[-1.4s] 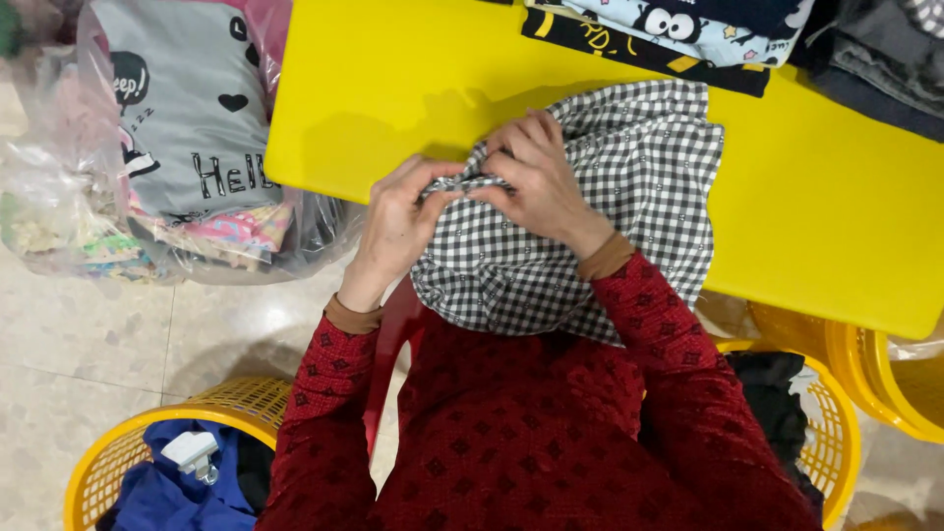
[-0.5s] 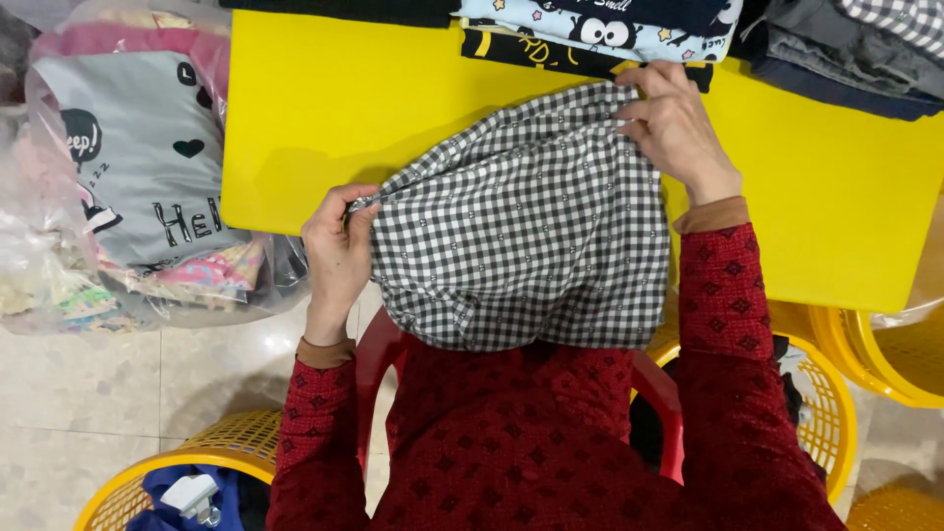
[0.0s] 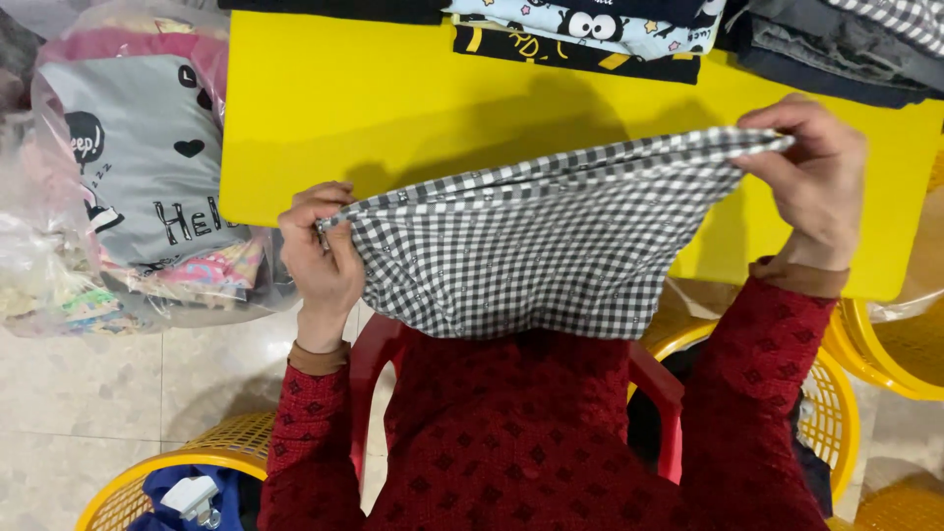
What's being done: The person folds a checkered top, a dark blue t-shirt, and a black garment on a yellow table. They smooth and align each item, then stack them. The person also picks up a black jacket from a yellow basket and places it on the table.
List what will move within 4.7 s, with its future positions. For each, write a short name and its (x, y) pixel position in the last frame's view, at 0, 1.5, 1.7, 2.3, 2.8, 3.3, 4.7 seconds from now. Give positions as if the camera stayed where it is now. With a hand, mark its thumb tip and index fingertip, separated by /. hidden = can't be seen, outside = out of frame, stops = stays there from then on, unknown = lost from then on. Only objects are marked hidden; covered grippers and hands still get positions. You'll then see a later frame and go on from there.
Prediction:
black-and-white checkered top: (531, 243) (599, 166) (596, 172) (594, 175) (588, 165) (597, 154) (610, 143)
left hand: (336, 210)/(327, 207) (506, 57)/(490, 18) (476, 190)/(461, 202) (461, 229)/(441, 218) (461, 196)/(434, 186) (423, 146)/(373, 127) (635, 136)/(648, 93)

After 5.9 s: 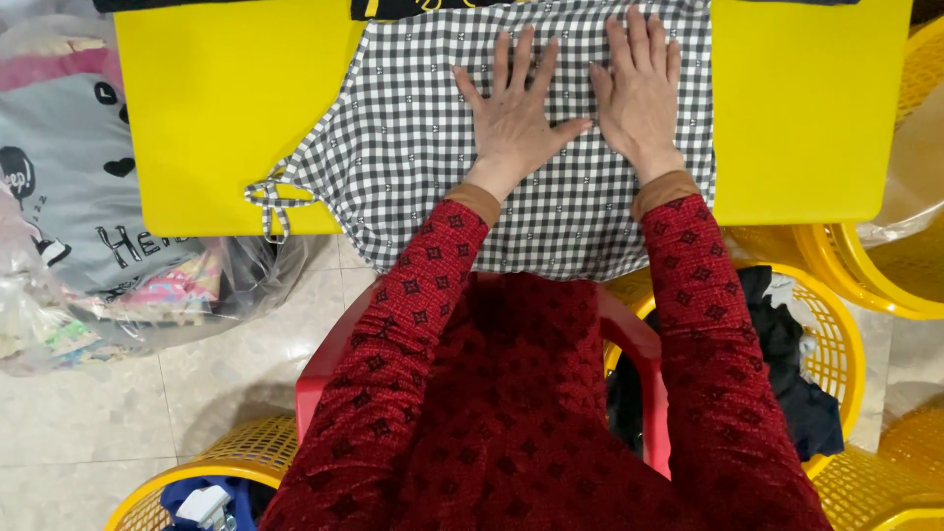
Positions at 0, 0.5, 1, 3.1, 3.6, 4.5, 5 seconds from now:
black-and-white checkered top: (524, 148) (524, 148) (524, 148) (506, 146) (476, 124) (476, 124) (451, 121)
left hand: (585, 122)/(554, 50) (527, 97)/(534, 48) (496, 92)/(447, 42) (472, 45)/(475, 39) (562, 163)/(564, 106) (428, 156)/(426, 128) (216, 105)/(187, 84)
right hand: (594, 75)/(608, 30) (565, 98)/(567, 44) (560, 96)/(566, 40) (699, 53)/(687, 45) (582, 186)/(610, 135) (452, 206)/(454, 157) (347, 223)/(358, 174)

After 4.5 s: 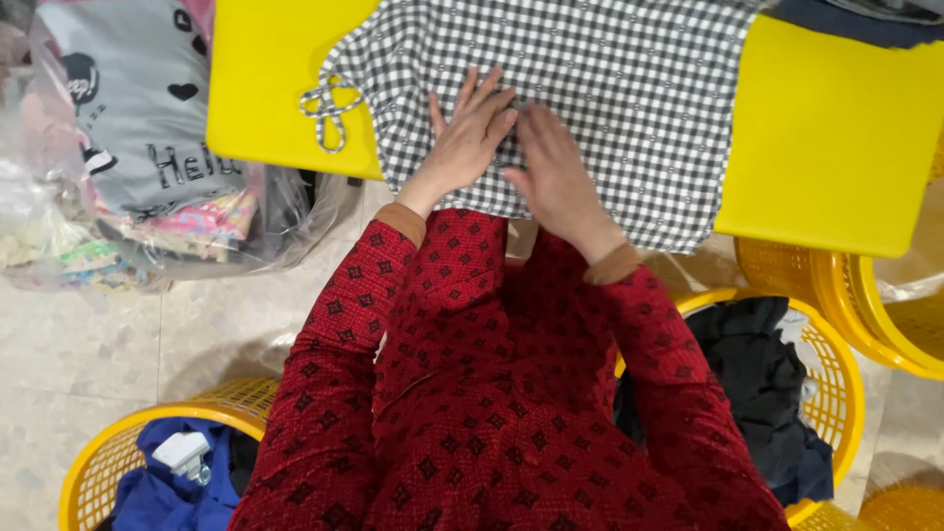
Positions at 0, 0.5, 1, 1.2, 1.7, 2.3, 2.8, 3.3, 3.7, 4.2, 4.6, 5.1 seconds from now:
black-and-white checkered top: (553, 96) (538, 89) (508, 90) (519, 106) (516, 123) (509, 127) (534, 127) (517, 112) (551, 113) (580, 122) (577, 103) (575, 120)
left hand: (511, 117)/(511, 93) (329, 31)/(309, 6) outside outside (381, 43)/(394, 39) (411, 53)/(424, 31) (331, 85)/(317, 45) (336, 63)/(335, 43) (609, 64)/(620, 11) (531, 59)/(538, 56) (559, 189)/(571, 135) (557, 195)/(566, 132)
right hand: (523, 169)/(534, 123) (425, 164)/(443, 121) (629, 9)/outside (674, 5)/outside (662, 107)/(652, 93) (547, 107)/(560, 53) (331, 144)/(351, 84) (360, 48)/(382, 4) (639, 45)/(579, 20) (632, 141)/(642, 110) (671, 155)/(691, 103) (637, 133)/(648, 127)

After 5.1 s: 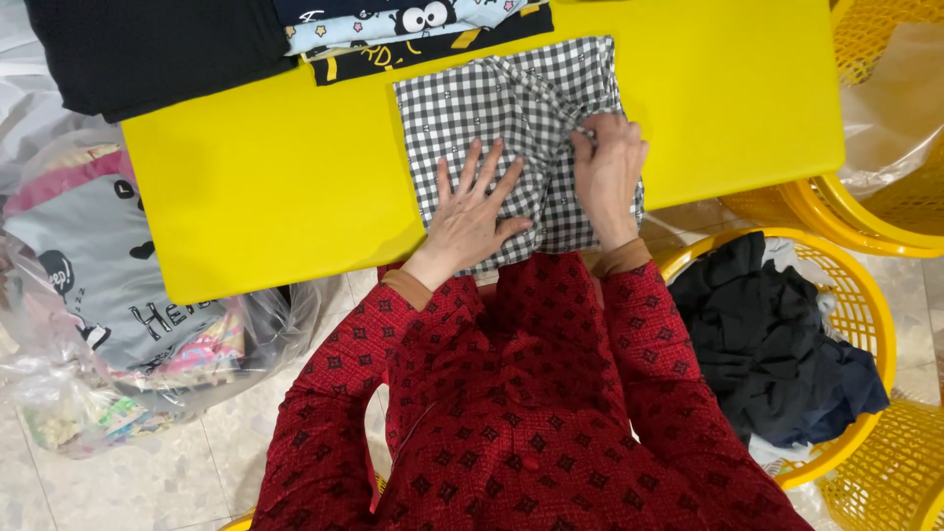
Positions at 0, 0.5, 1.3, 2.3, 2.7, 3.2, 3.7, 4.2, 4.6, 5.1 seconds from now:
navy dog-print top with red trim: (347, 7) (347, 7) (347, 7) outside outside outside (279, 178) (286, 201) stops
left hand: (531, 221)/(516, 162) (514, 217)/(502, 151) (331, 51)/(330, 34) outside outside outside (205, 199)/(178, 203) (201, 268)/(175, 264) (470, 213)/(457, 175) (447, 145)/(437, 109)
right hand: (579, 139)/(587, 130) (509, 188)/(518, 139) (536, 8)/outside outside outside outside (384, 186)/(397, 137) (411, 222)/(412, 158) (500, 198)/(514, 148) (628, 157)/(686, 131)

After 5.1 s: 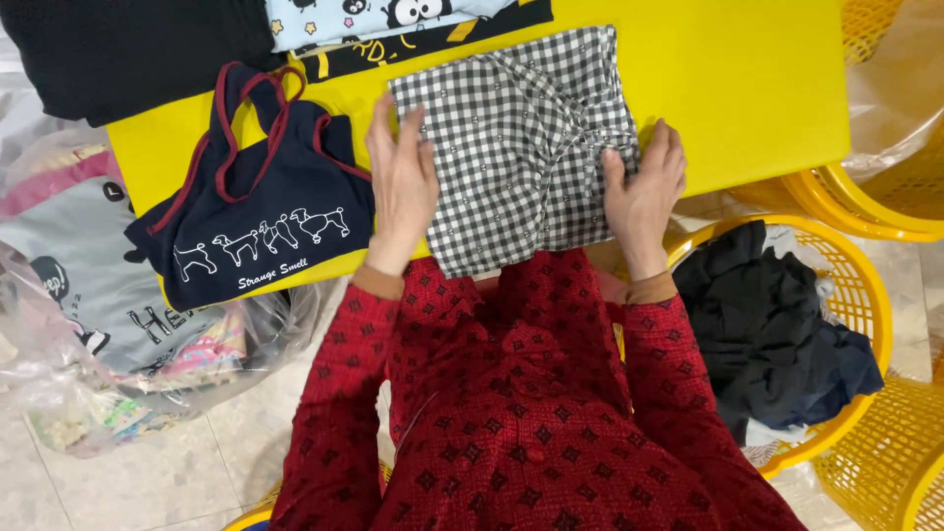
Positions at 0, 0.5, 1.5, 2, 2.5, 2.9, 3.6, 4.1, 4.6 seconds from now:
black-and-white checkered top: (516, 150) (514, 144) outside outside (330, 4) stops
navy dog-print top with red trim: (258, 214) (258, 214) (258, 214) (258, 214) (258, 214) (238, 210) (240, 219) (231, 231) (237, 223)
left hand: (423, 149)/(411, 112) (421, 95)/(394, 79) (291, 32)/outside outside outside (135, 234)/(111, 251) (144, 231)/(111, 234) (173, 177)/(152, 172) (185, 168)/(165, 150)
right hand: (608, 155)/(665, 127) (586, 137)/(639, 113) outside outside outside (310, 170)/(319, 117) (278, 199)/(294, 153) (263, 155)/(255, 135) (262, 156)/(255, 149)

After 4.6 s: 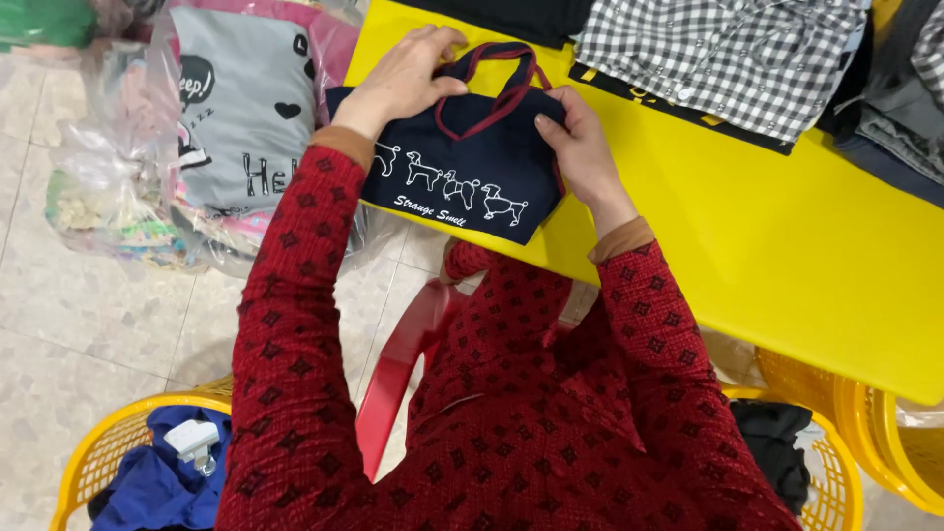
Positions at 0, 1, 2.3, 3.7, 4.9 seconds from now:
navy dog-print top with red trim: (457, 159) (452, 162) (453, 173) (762, 8) hidden
black garment: (774, 442) (774, 442) (774, 442) (774, 442) (703, 524)
left hand: (456, 86)/(454, 60) (427, 99)/(429, 62) (359, 80)/(344, 80) outside (696, 502)/(742, 512)
right hand: (535, 125)/(535, 115) (534, 113)/(546, 90) (536, 160)/(586, 145) (884, 27)/(931, 1) outside

